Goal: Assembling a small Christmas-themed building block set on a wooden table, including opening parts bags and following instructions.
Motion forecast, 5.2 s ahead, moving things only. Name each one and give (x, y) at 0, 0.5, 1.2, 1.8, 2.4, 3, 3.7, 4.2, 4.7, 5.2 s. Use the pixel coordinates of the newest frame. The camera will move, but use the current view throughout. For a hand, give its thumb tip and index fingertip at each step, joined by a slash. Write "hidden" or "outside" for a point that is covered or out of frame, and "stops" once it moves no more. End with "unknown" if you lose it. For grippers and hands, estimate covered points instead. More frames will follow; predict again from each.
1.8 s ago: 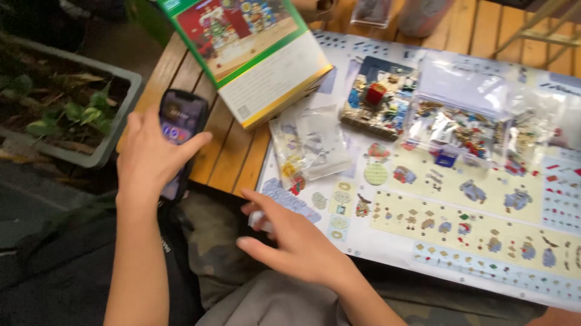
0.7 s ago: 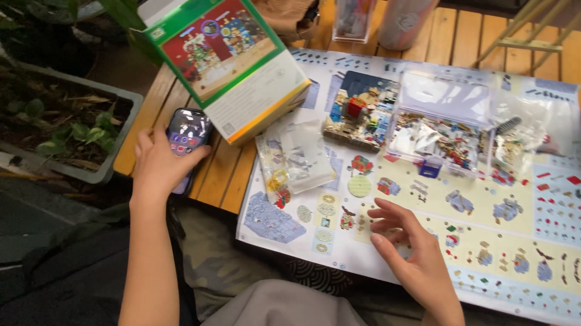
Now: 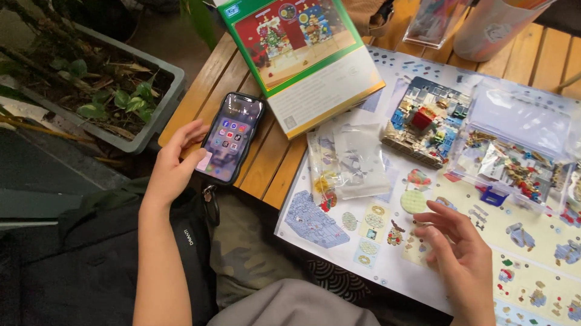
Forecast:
left hand: (204, 151)/(204, 123) (200, 151)/(202, 124) (233, 149)/(225, 113) (259, 144)/(250, 110) (214, 158)/(207, 122) (215, 149)/(213, 121) (230, 157)/(222, 124) (236, 139)/(223, 107) (228, 146)/(206, 109) (205, 133)/(206, 104)
right hand: (426, 228)/(427, 205) (430, 215)/(427, 195) (438, 206)/(430, 193) stops

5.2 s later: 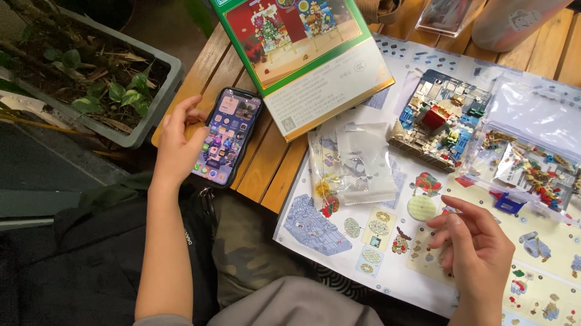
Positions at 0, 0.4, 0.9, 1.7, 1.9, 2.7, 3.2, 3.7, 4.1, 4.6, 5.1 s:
clear and white plastic parts bag: (352, 165) (352, 165) (352, 165) (352, 165) (352, 165) (352, 165) (352, 165) (348, 153) (255, 137) (255, 152) (290, 160)
pale green round plate: (421, 208) (421, 208) (421, 208) (421, 208) (421, 208) (421, 208) (421, 208) (421, 208) (421, 208) (421, 208) (409, 201)
left hand: (201, 131)/(201, 99) (196, 134)/(202, 102) (217, 122)/(216, 104) (195, 133)/(203, 103) (202, 128)/(204, 101) (208, 129)/(212, 103) (258, 162)/(256, 145) (336, 191)/(346, 160) (252, 177)/(236, 152) (253, 191)/(232, 159) (280, 198)/(270, 169)
right hand: (452, 214)/(443, 200) (452, 213)/(443, 199) (452, 214)/(443, 199) (454, 213)/(444, 199) (453, 213)/(444, 199) (453, 213)/(444, 199) (447, 211)/(437, 195) (446, 206)/(438, 185) (401, 212)/(422, 194) (418, 213)/(421, 192) (403, 207)/(413, 191)

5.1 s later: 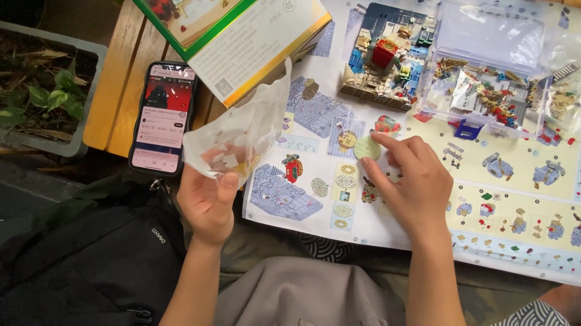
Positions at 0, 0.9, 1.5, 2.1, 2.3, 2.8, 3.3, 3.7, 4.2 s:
clear and white plastic parts bag: (241, 131) (263, 125) (237, 123) (225, 121) (230, 120) (226, 121) (230, 120) (212, 114) (199, 120)
pale green round plate: (367, 149) (406, 142) (461, 165) (548, 206) (577, 218) (544, 209) (394, 174) (381, 171) (383, 173)
left hand: (235, 174)/(218, 145) (247, 153)/(245, 123) (225, 145)/(225, 109) (213, 143)/(218, 106) (215, 142)/(218, 103) (208, 139)/(219, 107) (206, 140)/(217, 107) (190, 141)/(202, 115) (189, 141)/(197, 111)
right hand: (368, 157)/(374, 139) (416, 156)/(419, 140) (452, 181)/(466, 163) (527, 218)/(546, 200) (552, 228)/(573, 211) (527, 221)/(545, 203) (386, 185)/(394, 167) (381, 181)/(388, 165) (380, 182)/(387, 166)

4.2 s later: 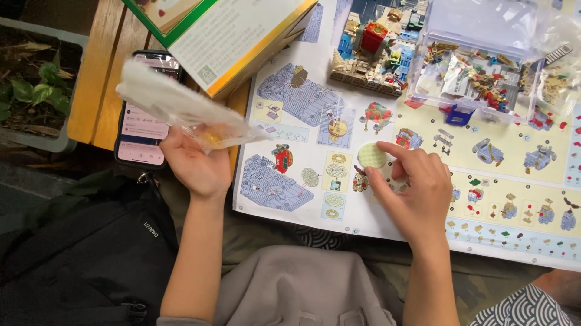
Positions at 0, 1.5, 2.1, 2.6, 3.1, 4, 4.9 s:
clear and white plastic parts bag: (186, 109) (154, 106) (173, 155) (161, 156) (175, 144) (183, 137) (188, 127)
pale green round plate: (372, 157) (448, 150) (448, 149) (447, 151) (380, 158) (371, 157) (371, 156)
left hand: (175, 129)/(182, 98) (190, 117)/(215, 121) (184, 155)/(223, 141) (197, 157)/(223, 145) (179, 160)/(222, 132) (184, 144)/(225, 133) (194, 115)/(229, 129)
right hand: (372, 168)/(379, 152) (447, 161)/(458, 145) (446, 161)/(460, 143) (443, 162)/(458, 142) (379, 167)/(394, 145) (379, 164)/(388, 147) (382, 162)/(388, 147)

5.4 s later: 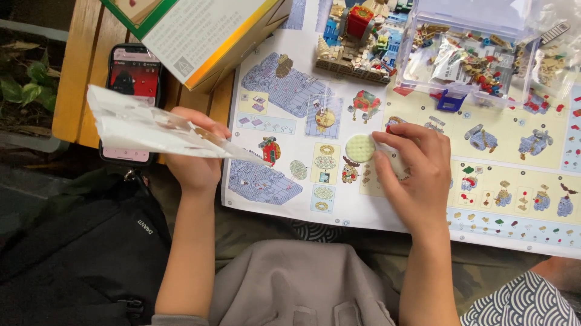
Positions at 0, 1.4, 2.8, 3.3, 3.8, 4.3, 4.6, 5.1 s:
clear and white plastic parts bag: (163, 129) (257, 81) (290, 122) (303, 123) (297, 111) (292, 107) (299, 95) (301, 88)
small translucent yellow round piece: hidden hidden (249, 159) (270, 163) (263, 148) (264, 144) (270, 139) (279, 126)
left hand: (209, 124)/(209, 126) (251, 129)/(254, 121) (238, 133)/(254, 86) (253, 134)/(271, 89) (247, 113)/(266, 71) (247, 99)/(261, 55) (253, 95)/(266, 54) (249, 81)/(259, 37)
right hand: (382, 151)/(376, 138) (398, 156)/(405, 126) (291, 157)/(267, 146) (284, 163)/(278, 136) (282, 154)/(271, 126) (283, 144)/(273, 126) (282, 145)/(274, 129) (288, 132)/(285, 115)

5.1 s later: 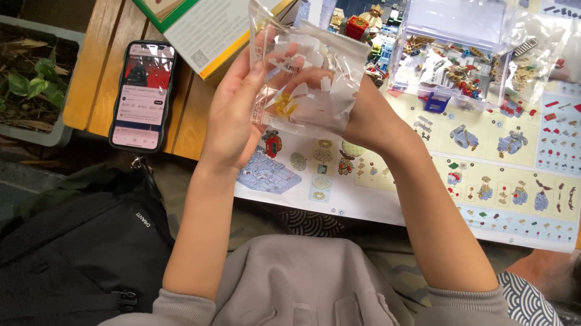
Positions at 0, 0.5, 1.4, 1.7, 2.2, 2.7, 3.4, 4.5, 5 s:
clear and white plastic parts bag: (306, 74) (337, 74) (302, 78) (297, 79) (288, 71) (271, 71) (185, 90) hidden hidden
small translucent yellow round piece: (285, 106) (315, 106) (364, 83) (359, 132) (359, 138) (359, 138) (360, 138) hidden hidden
left hand: (260, 63)/(270, 28) (291, 88)/(287, 43) (262, 98)/(255, 60) (256, 99)/(247, 62) (253, 98)/(240, 60) (254, 108)/(241, 71) (214, 109)/(202, 84) unknown
right hand: (292, 114)/(290, 99) (325, 107)/(318, 92) (370, 83)/(371, 75) (365, 125)/(364, 119) (391, 126)/(380, 117) (356, 156)/(364, 123) (357, 148)/(360, 127) (325, 97)/(329, 73) (333, 105)/(336, 88)

